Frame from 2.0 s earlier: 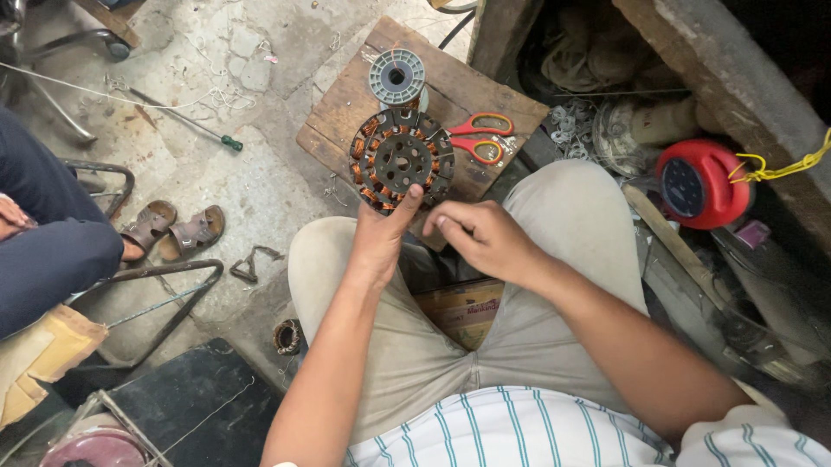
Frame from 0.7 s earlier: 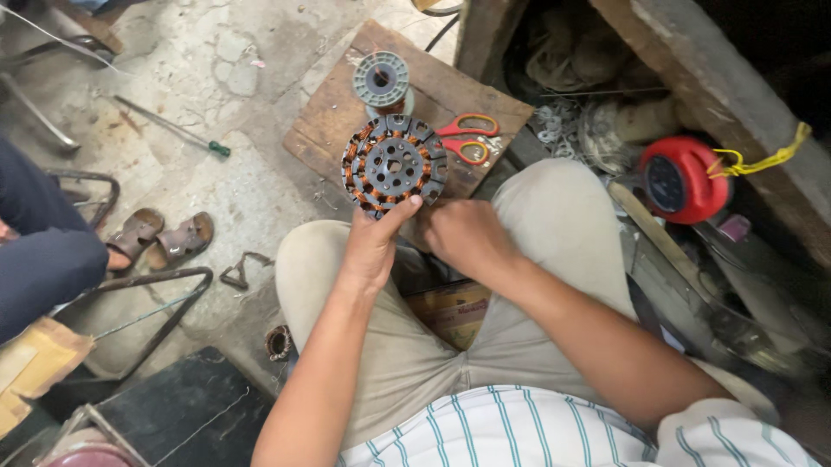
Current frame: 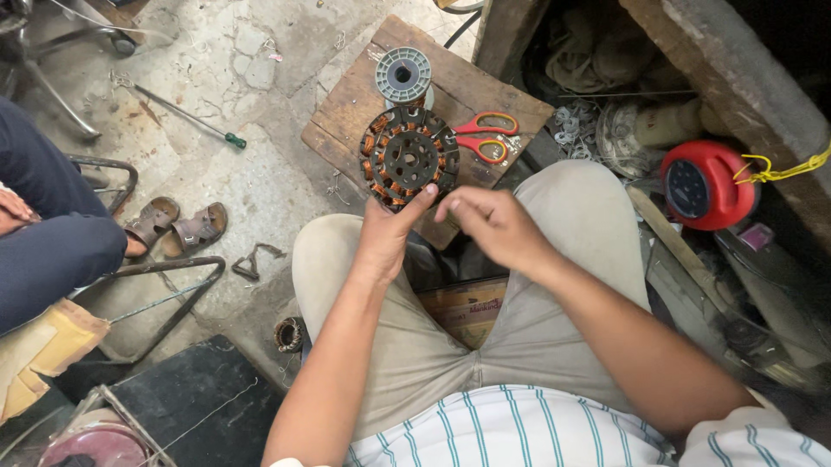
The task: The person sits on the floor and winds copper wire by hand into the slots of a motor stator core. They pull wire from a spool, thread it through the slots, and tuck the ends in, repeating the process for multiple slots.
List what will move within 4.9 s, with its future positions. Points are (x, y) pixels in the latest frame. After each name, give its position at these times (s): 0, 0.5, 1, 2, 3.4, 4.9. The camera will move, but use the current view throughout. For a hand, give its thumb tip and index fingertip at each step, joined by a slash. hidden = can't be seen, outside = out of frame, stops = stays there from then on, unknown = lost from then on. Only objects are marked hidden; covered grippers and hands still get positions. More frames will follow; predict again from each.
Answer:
round motor stator with copper coils: (409, 158) (407, 156) (387, 154) (422, 154) (401, 156) (409, 156)
thin copper wire strand: (441, 203) (451, 187) (440, 192) hidden (441, 187) hidden
left hand: (431, 191)/(424, 169) (435, 201)/(424, 168) (412, 189)/(403, 161) (428, 190)/(435, 172) (422, 195)/(410, 168) (424, 186)/(420, 165)
right hand: (454, 203)/(442, 213) (460, 180)/(447, 190) (455, 195)/(454, 194) (438, 227)/(448, 228) (455, 190)/(463, 185) (462, 188)/(443, 190)

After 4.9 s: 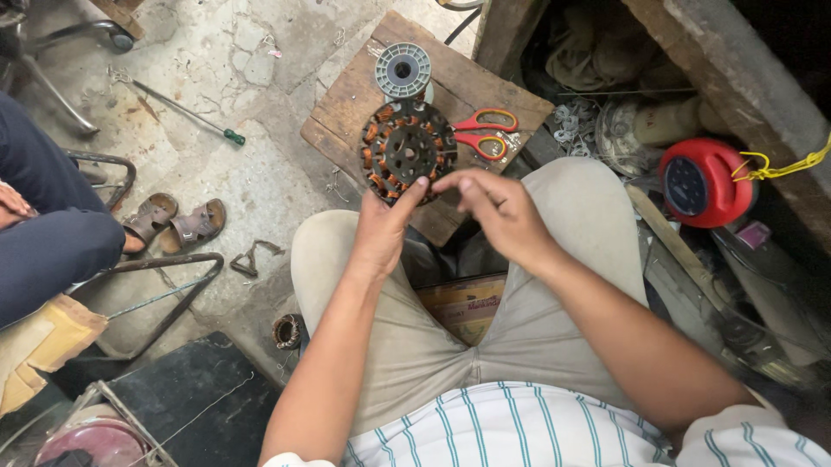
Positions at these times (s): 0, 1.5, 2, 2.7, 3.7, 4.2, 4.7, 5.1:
round motor stator with copper coils: (408, 153) (424, 156) (409, 152) (418, 152) (422, 170) (431, 170) stops
left hand: (423, 183)/(419, 162) (435, 190)/(431, 169) (425, 180)/(423, 165) (430, 186)/(433, 164) (439, 188)/(395, 194) (478, 257)/(438, 209) (509, 387)/(512, 348) (355, 405)/(322, 380)
right hand: (460, 184)/(441, 187) (435, 227)/(444, 232) (445, 210)/(438, 212) (463, 185)/(451, 196) (459, 203)/(445, 208) (473, 196)/(477, 192) (516, 241)/(524, 205) (688, 348)/(713, 309)

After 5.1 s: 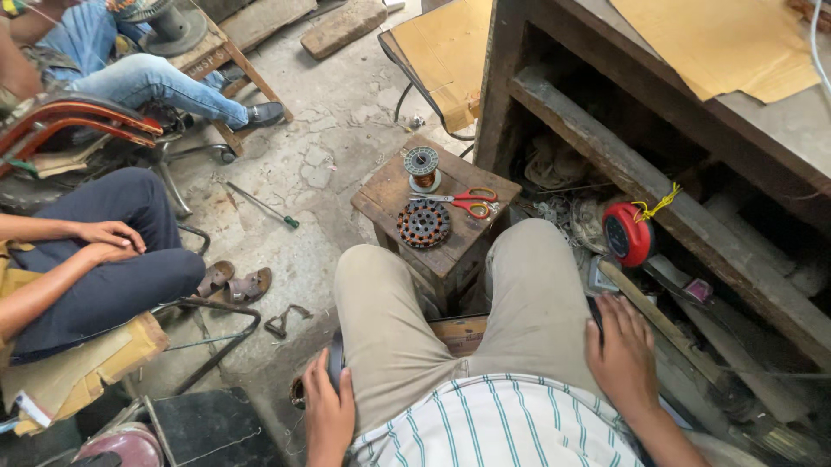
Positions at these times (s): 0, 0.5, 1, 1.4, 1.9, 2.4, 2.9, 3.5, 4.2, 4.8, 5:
left hand: (348, 368)/(326, 349) (358, 356)/(332, 335) (429, 276)/(433, 254) (451, 319)/(477, 303) (441, 263)/(452, 249) (478, 318)/(450, 269) (447, 299)/(444, 296) (473, 322)/(462, 319) (483, 324)/(443, 304) (461, 321)/(455, 319) (463, 322)/(455, 318)
right hand: (585, 321)/(596, 293) (539, 317)/(555, 279) (440, 278)/(436, 240) (448, 269)/(410, 302) (445, 238)/(414, 268) (440, 239)/(459, 269) (428, 265)/(457, 274) (440, 292)/(450, 298) (443, 287)/(444, 287) (435, 285)/(449, 290) (436, 286)/(453, 291)

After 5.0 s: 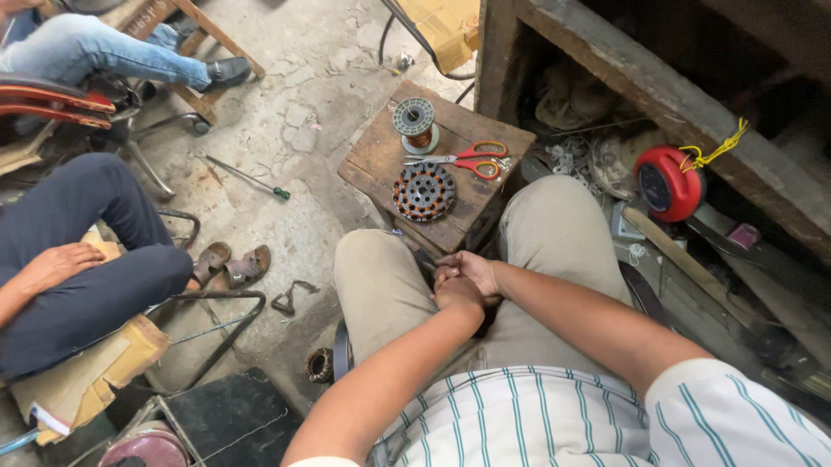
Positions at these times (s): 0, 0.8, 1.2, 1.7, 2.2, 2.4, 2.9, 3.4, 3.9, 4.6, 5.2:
left hand: (468, 295)/(458, 289) (517, 248)/(486, 221) (521, 244)/(487, 209) (528, 246)/(488, 205) (306, 322)/(309, 301) (137, 433)/(109, 436) outside outside outside stops
right hand: (435, 262)/(456, 268) (466, 222)/(457, 233) (459, 208)/(456, 218) (452, 205)/(452, 217) (458, 205)/(454, 206) (481, 240)/(478, 228) (494, 258)/(499, 244) (487, 257)/(493, 239) (488, 255)/(492, 240) (482, 253)/(486, 234) (477, 254)/(481, 235)

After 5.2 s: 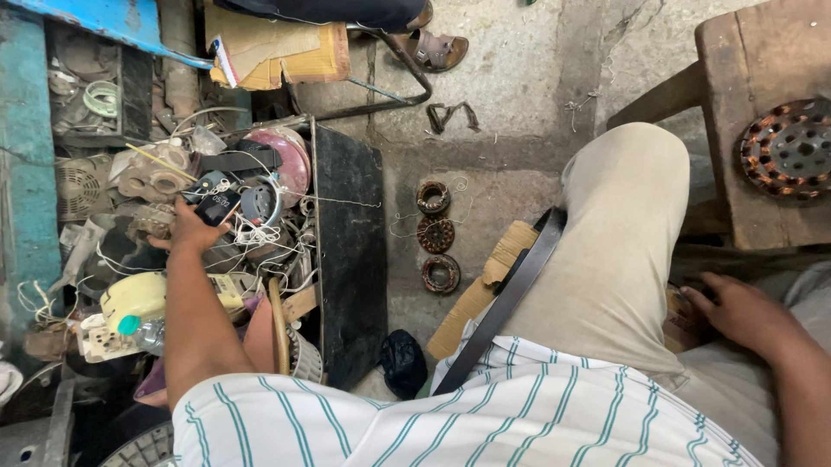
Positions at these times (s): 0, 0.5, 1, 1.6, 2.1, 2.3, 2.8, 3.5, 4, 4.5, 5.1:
round motor stator with copper coils: (795, 150) (795, 150) (795, 150) (795, 150) (795, 150) (795, 150) (795, 150) (795, 150) (795, 150) (750, 190) outside
left hand: (241, 223)/(173, 182) (252, 213)/(177, 176) (456, 233)/(408, 169) (542, 261)/(519, 192) (578, 270)/(566, 205) (602, 278)/(593, 217) (622, 292)/(620, 241) outside (726, 183)/(720, 144) (701, 188)/(669, 156) (790, 218)/(786, 152)
right hand: (688, 292)/(704, 276) (657, 309)/(668, 297) (626, 292)/(632, 275) (630, 306)/(633, 292) (624, 318)/(627, 305) (613, 326)/(620, 326) (609, 315)/(611, 306) (634, 296)/(637, 284) (792, 241)/(802, 231) (796, 235)/(792, 224) (807, 230)/(789, 225)

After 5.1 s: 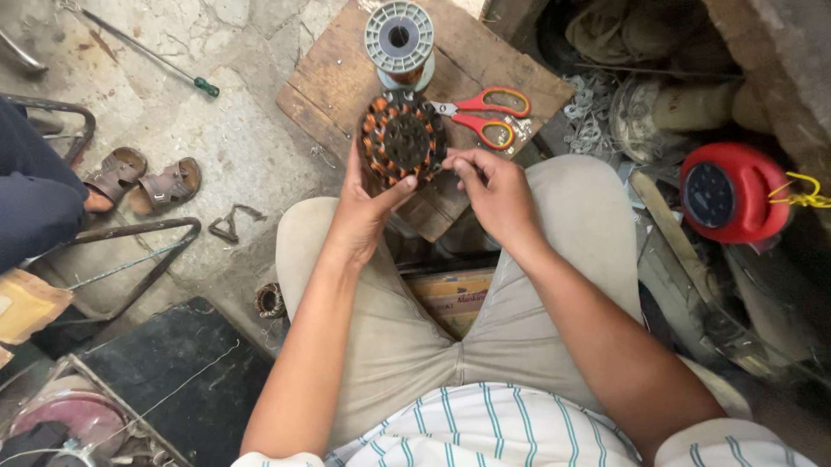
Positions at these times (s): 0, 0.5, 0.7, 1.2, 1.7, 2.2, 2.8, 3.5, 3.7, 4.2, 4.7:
round motor stator with copper coils: (401, 137) (380, 133) (381, 129) (393, 131) (395, 134) (378, 132) (366, 135) (373, 142) (361, 141) (365, 144) (393, 140)
thin copper wire strand: (441, 165) (421, 172) (422, 170) (425, 181) (426, 182) (414, 180) (413, 185) (425, 175) (417, 170) (424, 174) hidden
left hand: (415, 184)/(381, 124) (405, 178)/(391, 150) (404, 177)/(391, 149) (405, 177)/(393, 150) (402, 177)/(390, 139) (394, 170)/(376, 133) (400, 173)/(367, 132) (410, 187)/(399, 153) (403, 178)/(389, 153) (406, 180)/(394, 147) (404, 175)/(412, 147)
right hand: (455, 162)/(446, 163) (440, 172)/(436, 165) (437, 173)/(442, 172) (430, 187)/(438, 189) (433, 187)/(428, 183) (420, 192)/(415, 180) (422, 193)/(419, 188) (434, 174)/(420, 174) (432, 180)/(430, 171) (433, 179)/(442, 184) (431, 187)/(437, 189)

